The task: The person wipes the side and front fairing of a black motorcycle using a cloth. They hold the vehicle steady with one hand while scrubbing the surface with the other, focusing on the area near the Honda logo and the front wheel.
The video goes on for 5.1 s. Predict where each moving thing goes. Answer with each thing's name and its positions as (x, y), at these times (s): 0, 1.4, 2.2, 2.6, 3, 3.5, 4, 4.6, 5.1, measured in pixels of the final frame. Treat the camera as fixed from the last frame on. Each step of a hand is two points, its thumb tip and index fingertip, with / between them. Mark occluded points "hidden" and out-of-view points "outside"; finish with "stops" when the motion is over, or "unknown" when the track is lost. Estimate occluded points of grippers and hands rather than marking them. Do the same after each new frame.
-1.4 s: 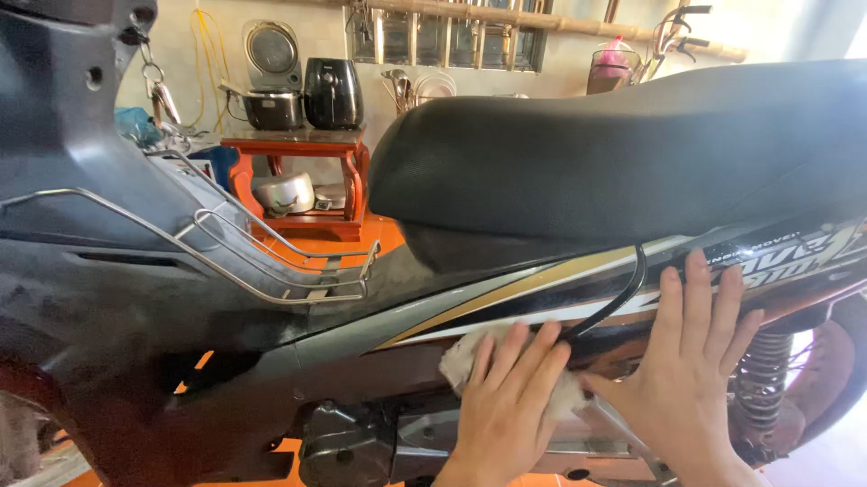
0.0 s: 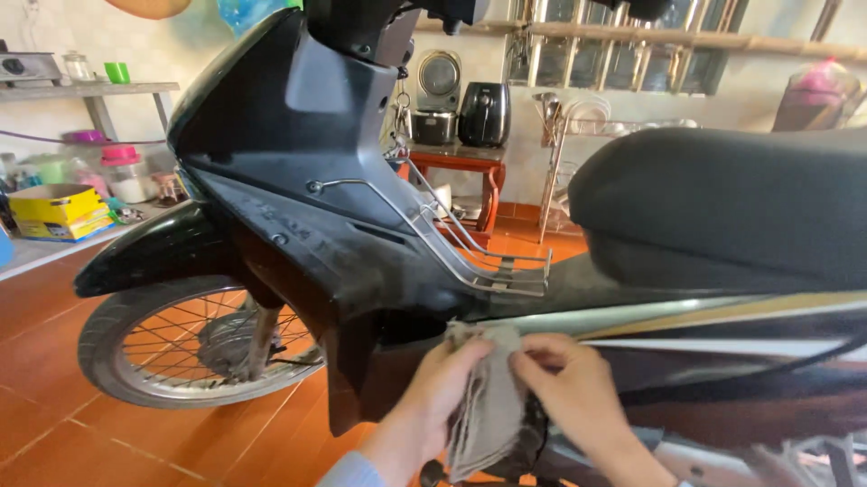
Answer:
gray cleaning cloth: (486, 396) (317, 262) (338, 274) (326, 267) (313, 253) (304, 253) (282, 224) (332, 270) (280, 226)
left hand: (494, 346)/(501, 347) (327, 299)/(340, 266) (366, 320)/(375, 289) (361, 304)/(357, 282) (354, 293)/(352, 272) (338, 293)/(347, 264) (323, 251)/(325, 234) (369, 296)/(374, 287) (318, 243)/(324, 235)
right hand: (516, 361)/(508, 352) (421, 275)/(444, 268) (403, 283)/(436, 233) (405, 285)/(437, 236) (410, 291)/(434, 230) (407, 287)/(434, 244) (412, 285)/(446, 263) stops

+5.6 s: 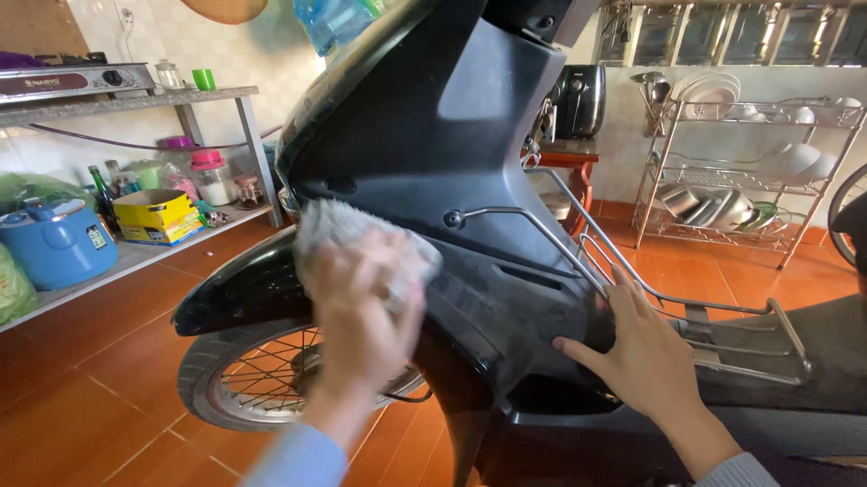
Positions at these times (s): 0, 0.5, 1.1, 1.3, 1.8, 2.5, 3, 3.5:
gray cleaning cloth: (360, 250) (418, 311) (332, 230) (338, 236) (323, 206) (451, 318) (390, 262) (490, 349)
left hand: (413, 279)/(403, 242) (467, 360)/(485, 335) (394, 269)/(395, 229) (391, 266)/(377, 214) (354, 223)/(337, 178) (504, 393)/(527, 322) (437, 308)/(423, 271) (545, 409)/(533, 375)
right hand: (558, 345)/(605, 298) (556, 344)/(602, 294) (557, 342)/(601, 291) (555, 342)/(604, 278) (557, 342)/(601, 297) (558, 344)/(598, 300) (560, 342)/(599, 310) (566, 342)/(600, 309)

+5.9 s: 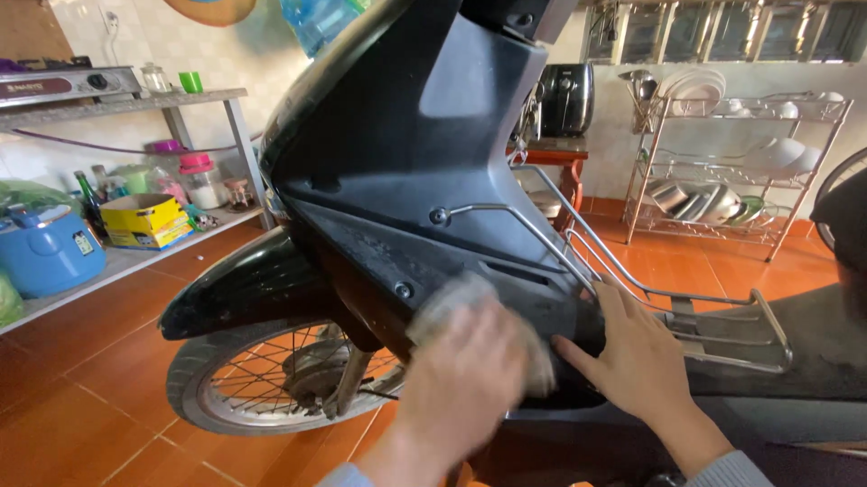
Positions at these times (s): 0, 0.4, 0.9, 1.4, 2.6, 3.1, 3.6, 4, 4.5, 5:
gray cleaning cloth: (480, 333) (415, 293) (312, 226) (352, 283) (442, 400) (444, 352) (358, 271) (381, 315) (332, 232) (360, 257)
left hand: (517, 375)/(517, 330) (469, 333)/(460, 310) (344, 265)/(336, 227) (403, 331)/(334, 285) (448, 397)/(437, 374) (477, 382)/(460, 347) (383, 291)/(352, 257) (415, 335)/(392, 293) (368, 276)/(372, 245) (386, 297)/(397, 268)

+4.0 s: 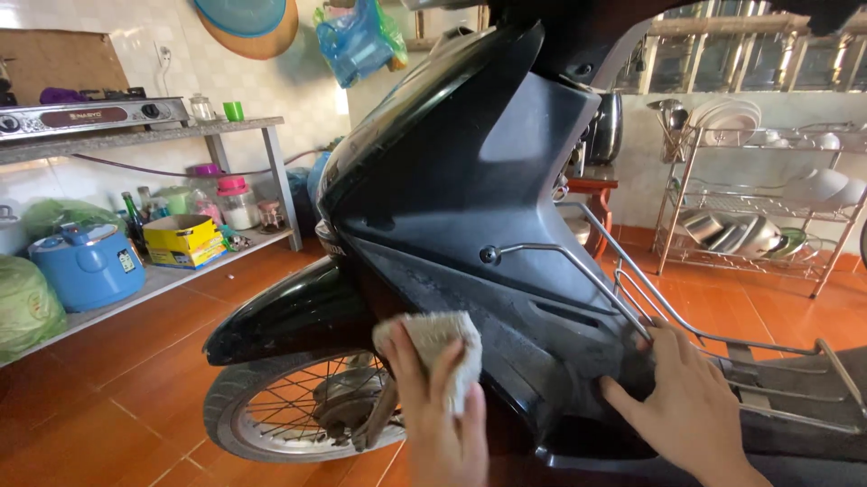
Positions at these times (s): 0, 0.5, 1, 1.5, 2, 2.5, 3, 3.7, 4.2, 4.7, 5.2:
gray cleaning cloth: (431, 352) (388, 269) (416, 295) (452, 322) (367, 260) (460, 336) (511, 380) (509, 374) (473, 337) (437, 304) (516, 391)
left hand: (464, 373)/(443, 330) (422, 313)/(426, 282) (441, 336)/(451, 306) (471, 358)/(476, 323) (402, 295)/(389, 265) (501, 366)/(486, 328) (565, 428)/(560, 401) (567, 404)/(562, 385) (527, 384)/(517, 366) (502, 346)/(485, 329) (578, 446)/(563, 414)
right hand: (601, 384)/(642, 350) (605, 382)/(643, 354) (607, 385)/(642, 354) (617, 390)/(643, 356) (598, 390)/(648, 334) (604, 393)/(644, 347) (611, 400)/(645, 357) stops

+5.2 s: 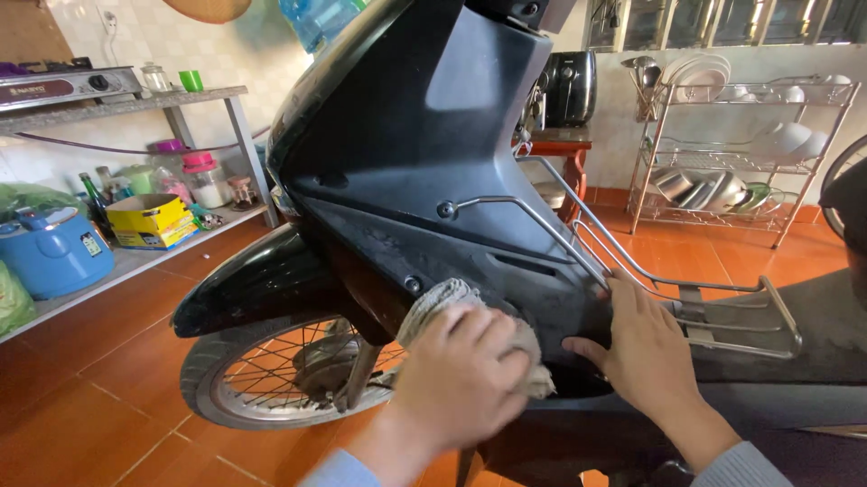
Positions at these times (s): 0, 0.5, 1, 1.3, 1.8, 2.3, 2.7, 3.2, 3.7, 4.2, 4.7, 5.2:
gray cleaning cloth: (471, 335) (444, 303) (406, 262) (433, 297) (416, 277) (425, 277) (432, 293) (357, 232) (343, 224) (384, 263) (413, 344) (427, 358)
left hand: (527, 380)/(515, 353) (500, 336)/(488, 321) (460, 294)/(449, 280) (481, 332)/(475, 311) (471, 304)/(455, 288) (472, 308)/(460, 290) (465, 324)/(463, 294) (404, 268)/(402, 247) (380, 252)/(377, 235) (411, 294)/(412, 265) (444, 360)/(415, 311) (453, 371)/(425, 323)
right hand: (567, 345)/(606, 291) (568, 343)/(607, 287) (555, 350)/(598, 263) (552, 351)/(593, 266) (554, 347)/(598, 276) (554, 344)/(600, 279) (555, 346)/(600, 283) (556, 347)/(599, 284) stops

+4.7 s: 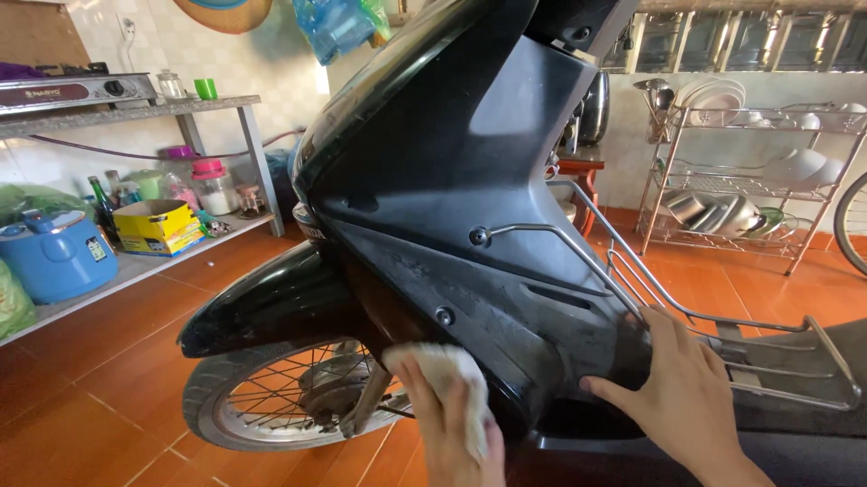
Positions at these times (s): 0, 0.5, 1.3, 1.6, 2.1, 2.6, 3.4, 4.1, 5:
gray cleaning cloth: (442, 387) (455, 402) (334, 254) (449, 357) (483, 423) (466, 405) (386, 333) (510, 457) (455, 331)
left hand: (474, 404)/(445, 351) (482, 416)/(455, 364) (366, 280)/(331, 241) (476, 380)/(438, 330) (508, 421)/(489, 396) (486, 420)/(433, 376) (417, 349)/(378, 318) (486, 428)/(517, 417) (489, 369)/(497, 336)

